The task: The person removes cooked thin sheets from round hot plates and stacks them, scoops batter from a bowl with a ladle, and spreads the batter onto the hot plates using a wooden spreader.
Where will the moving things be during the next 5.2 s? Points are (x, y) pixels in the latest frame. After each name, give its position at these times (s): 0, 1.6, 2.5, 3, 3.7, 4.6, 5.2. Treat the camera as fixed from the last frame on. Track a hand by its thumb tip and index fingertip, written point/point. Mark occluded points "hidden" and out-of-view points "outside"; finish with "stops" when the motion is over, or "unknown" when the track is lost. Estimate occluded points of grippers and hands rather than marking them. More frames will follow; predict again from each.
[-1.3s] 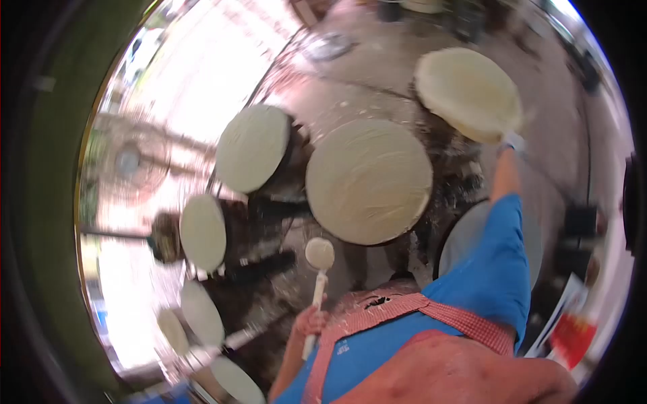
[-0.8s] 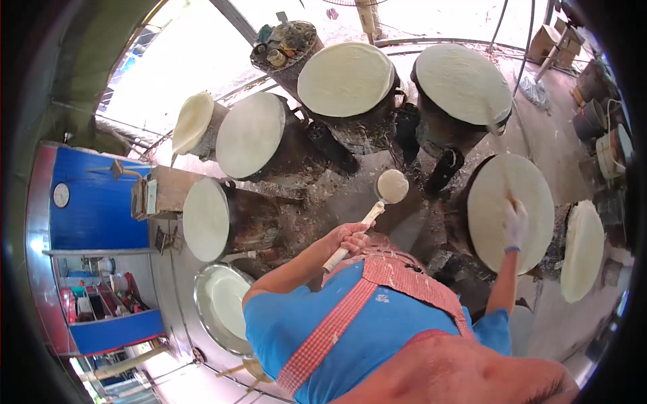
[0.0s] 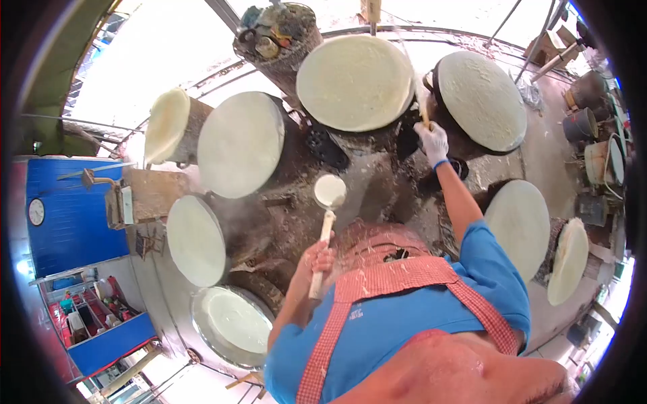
metal ladle with pale handle: (329, 219) (451, 243) (432, 258) (300, 346) (261, 341) (174, 380) (275, 346)
long wooden spreader: (417, 86) (621, 239) (577, 229) (329, 212) (252, 337) (186, 346) (323, 355)
thin round cooked sheet: (355, 83) (596, 288) (569, 262) stops
left hand: (322, 242)/(333, 235) (431, 250)/(443, 253) (420, 272)/(430, 268) (318, 364)/(312, 348) (267, 343)/(267, 342) (192, 386)/(189, 381) (270, 349)/(281, 347)
right hand: (418, 127)/(422, 131) (614, 288)/(615, 289) (571, 251)/(572, 251) (400, 225)/(399, 217) (259, 334)/(259, 326) (228, 352)/(225, 345) (356, 374)/(361, 364)

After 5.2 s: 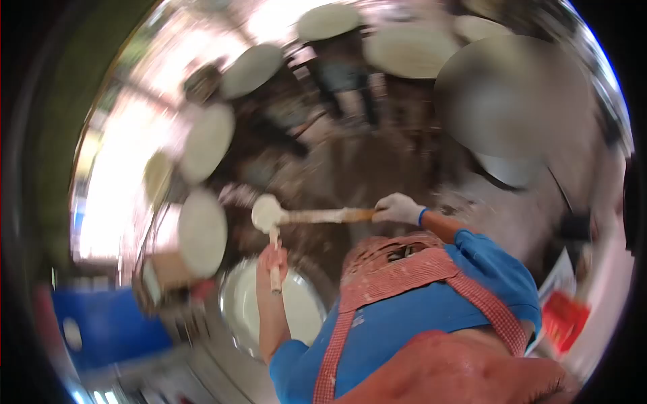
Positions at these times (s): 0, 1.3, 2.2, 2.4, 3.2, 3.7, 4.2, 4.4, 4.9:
metal ladle with pale handle: (274, 235) (510, 73) (441, 114) (441, 114) (399, 147) (384, 157) (376, 167) (375, 168) (363, 168)
long wooden spreader: (326, 216) (532, 141) (534, 147) (510, 134) (511, 133) (513, 127) (508, 107) (493, 124) (497, 148)
left hand: (271, 243)/(282, 237) (497, 91)/(504, 72) (423, 132)/(431, 113) (427, 137)/(430, 119) (398, 170)/(389, 153) (387, 178)/(378, 162) (382, 188)/(371, 172) (379, 187)/(368, 173) (363, 187)/(358, 179)
right hand: (379, 218)/(381, 212) (518, 163)/(517, 163) (526, 168)/(524, 167) (515, 159)/(512, 157) (531, 166)/(526, 163) (533, 156)/(528, 155) (533, 148)/(529, 144) (527, 154)/(522, 151) (536, 184)/(531, 181)

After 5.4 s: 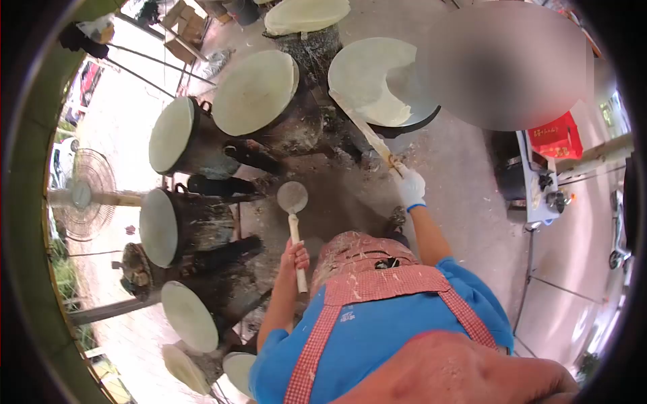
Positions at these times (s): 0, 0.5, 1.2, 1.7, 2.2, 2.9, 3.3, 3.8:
metal ladle with pale handle: (294, 225) (293, 237) (327, 219) (335, 215) (322, 217) (306, 193) (347, 100) (339, 138)
long wooden spreader: (364, 128) (400, 128) (408, 139) (443, 110) (414, 98) (417, 95) (445, 102) (385, 119)
left hand: (300, 243)/(296, 237) (293, 258)/(293, 270) (322, 238)/(318, 249) (334, 231)/(328, 239) (320, 231)/(315, 239) (304, 206)/(299, 215) (360, 113)/(352, 113) (344, 157)/(341, 158)
right hand: (401, 173)/(402, 165) (416, 166)/(417, 162) (427, 157)/(427, 151) (452, 135)/(452, 131) (436, 121)/(433, 120) (442, 118)/(440, 113) (454, 146)/(453, 138) (421, 170)/(423, 161)

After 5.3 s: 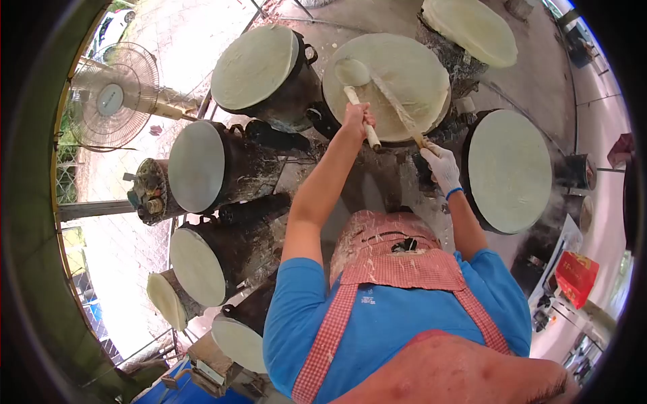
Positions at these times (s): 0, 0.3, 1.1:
metal ladle with pale handle: (353, 97) (339, 103) (301, 156)
long wooden spreader: (398, 109) (392, 113) (380, 106)
left hand: (367, 104)/(360, 107) (352, 113)/(346, 112) (298, 166)/(302, 162)
right hand: (427, 152)/(427, 145) (419, 151)/(421, 143) (404, 161)/(406, 157)

